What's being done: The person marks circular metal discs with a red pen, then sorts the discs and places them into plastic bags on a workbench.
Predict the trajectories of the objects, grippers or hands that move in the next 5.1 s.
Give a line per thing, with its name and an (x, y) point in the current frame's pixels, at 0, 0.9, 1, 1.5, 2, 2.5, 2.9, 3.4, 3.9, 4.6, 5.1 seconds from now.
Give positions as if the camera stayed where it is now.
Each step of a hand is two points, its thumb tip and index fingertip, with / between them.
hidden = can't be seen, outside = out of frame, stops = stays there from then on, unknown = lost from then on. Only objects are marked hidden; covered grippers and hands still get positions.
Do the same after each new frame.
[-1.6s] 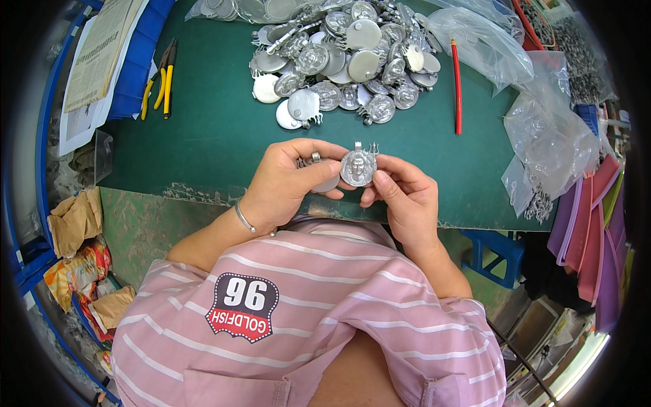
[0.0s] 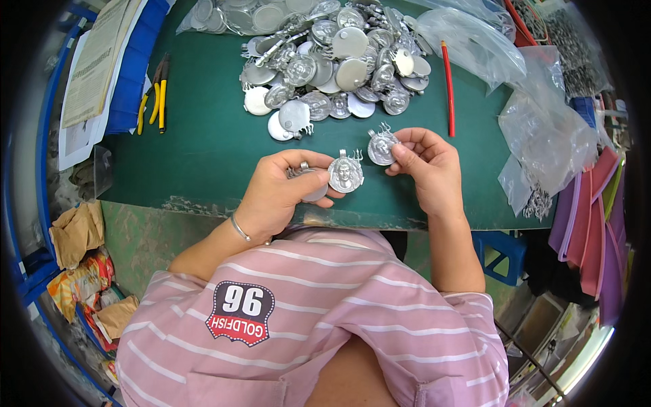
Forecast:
bunch of silver medallions: (308, 183) (307, 179) (307, 179) (314, 178) (317, 181) (316, 183) (317, 177) (320, 180) (323, 181) (309, 172) (318, 180)
silver embossed medallion: (346, 175) (342, 167) (342, 167) (350, 168) (353, 171) (353, 172) (356, 166) (356, 177) (369, 161) (317, 152) hidden
silver embossed medallion: (384, 149) (378, 158) (377, 158) (376, 160) (376, 154) (376, 154) (376, 154) (376, 154) (376, 154) (376, 154) (364, 163)
left hand: (328, 173)/(333, 165) (324, 166)/(330, 157) (324, 165)/(329, 156) (331, 165)/(336, 157) (335, 170)/(341, 159) (335, 169)/(342, 159) (337, 161)/(341, 152) (342, 160)/(342, 158) (342, 158)/(349, 160) (299, 144)/(325, 134) (344, 163)/(345, 160)
right hand: (394, 145)/(393, 138) (395, 160)/(389, 152) (395, 160)/(389, 153) (394, 164)/(383, 153) (377, 172)/(366, 162) (378, 174)/(366, 164) (375, 172)/(358, 162) (365, 181)/(341, 179) (381, 175)/(387, 163) (377, 173)/(396, 143) (385, 155)/(384, 140)

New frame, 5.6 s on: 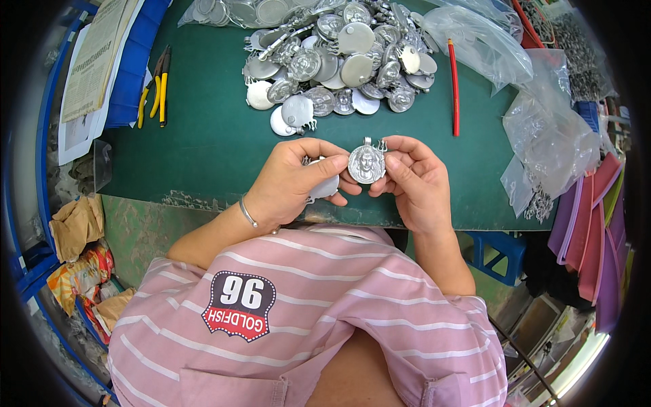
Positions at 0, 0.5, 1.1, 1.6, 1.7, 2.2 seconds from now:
bunch of silver medallions: (321, 180) (313, 174) (326, 147) (335, 138) (348, 136) (367, 136)
silver embossed medallion: (366, 164) (329, 159) hidden hidden hidden hidden
left hand: (342, 156)/(350, 159) (320, 131)/(339, 142) (345, 107)/(354, 112) (354, 96)/(357, 99) (365, 95)/(366, 98) (389, 94)/(389, 98)
right hand: (391, 157)/(384, 142) (514, 101)/(516, 94) unknown

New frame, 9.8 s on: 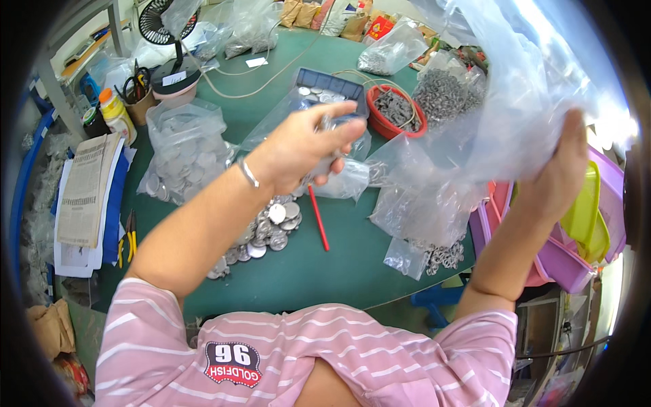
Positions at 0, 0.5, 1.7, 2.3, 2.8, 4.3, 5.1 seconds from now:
bunch of silver medallions: (328, 137) (230, 247) (213, 246) (213, 257) (278, 107) hidden hidden
large clear plastic bag: (503, 117) (280, 193) (292, 186) (298, 165) (268, 126) (317, 163) (299, 148)
left hand: (362, 122)/(356, 114) (247, 221)/(246, 220) (232, 242)/(223, 239) (224, 225)/(232, 231) (282, 66)/(282, 75) (263, 176)/(271, 179) (302, 162)/(305, 154)
right hand: (562, 105)/(561, 93) (309, 191)/(316, 169) (219, 246)/(229, 219) (292, 129)/(305, 120) (299, 49)/(284, 66) (365, 148)/(357, 148) (324, 182)/(317, 169)

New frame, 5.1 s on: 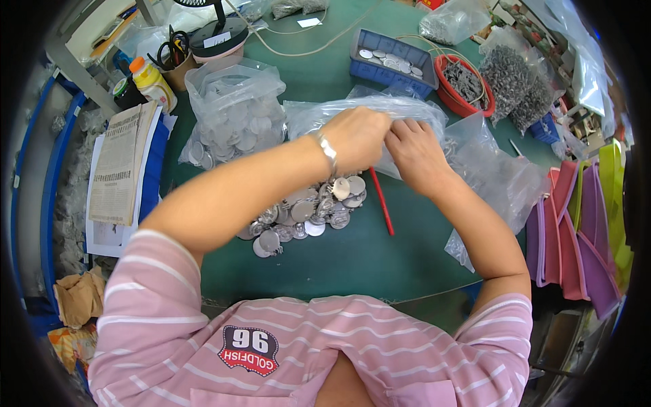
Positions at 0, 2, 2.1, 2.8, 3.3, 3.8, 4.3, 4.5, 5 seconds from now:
large clear plastic bag: (371, 117) (384, 143) stops
silver embossed medallion: hidden (319, 262) (319, 263) (319, 263) (307, 262) (294, 261) (281, 262) stops
silver embossed medallion: hidden (321, 228) (321, 228) (321, 228) (321, 228) (321, 228) (324, 219) (320, 236) (309, 253)
left hand: (376, 134)/(379, 125) (308, 263)/(312, 250) (307, 264)/(311, 250) (303, 260)/(311, 252) (284, 234)/(318, 242) (264, 222)/(311, 237) (284, 246)/(294, 244) (296, 250)/(300, 243) (292, 250)/(300, 246)
right hand: (397, 157)/(391, 143) (332, 269)/(325, 252) (331, 270)/(324, 252) (333, 277)/(322, 256) (331, 277)/(320, 256) (335, 243)/(334, 224) (328, 224)/(333, 212) (333, 230)/(329, 226) (329, 249)/(319, 244)

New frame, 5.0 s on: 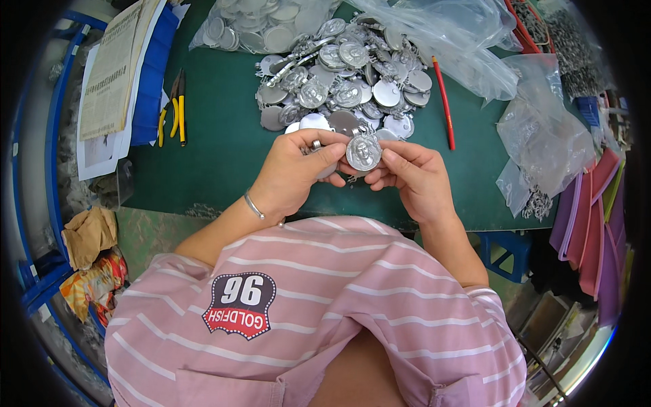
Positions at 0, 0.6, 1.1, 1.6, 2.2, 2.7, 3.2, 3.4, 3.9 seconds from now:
silver embossed medallion: (322, 163) (322, 164) (322, 164) (328, 165) (323, 165) (327, 170) (330, 175) (332, 174) (327, 164)
silver embossed medallion: (363, 153) (361, 156) (362, 156) (341, 154) (334, 155) (327, 167) (324, 186) (325, 184) (321, 179)
silver embossed medallion: (386, 137) (386, 137) (386, 137) (386, 137) (380, 138) (364, 151) (351, 157) (352, 151) (364, 147)
left hand: (340, 146)/(348, 143) (340, 147)/(348, 142) (342, 149)/(347, 144) (309, 115)/(356, 127) (323, 124)/(348, 131) (346, 152)/(346, 146) (339, 156)/(360, 142) (344, 151)/(360, 140) (322, 126)/(352, 137)
right hand: (387, 152)/(372, 144) (385, 158)/(371, 149) (384, 162)/(372, 150) (381, 159)/(381, 134) (387, 138)/(390, 124) (383, 149)/(368, 136) (387, 140)/(376, 129) (382, 142)/(370, 136) (387, 143)/(375, 147)

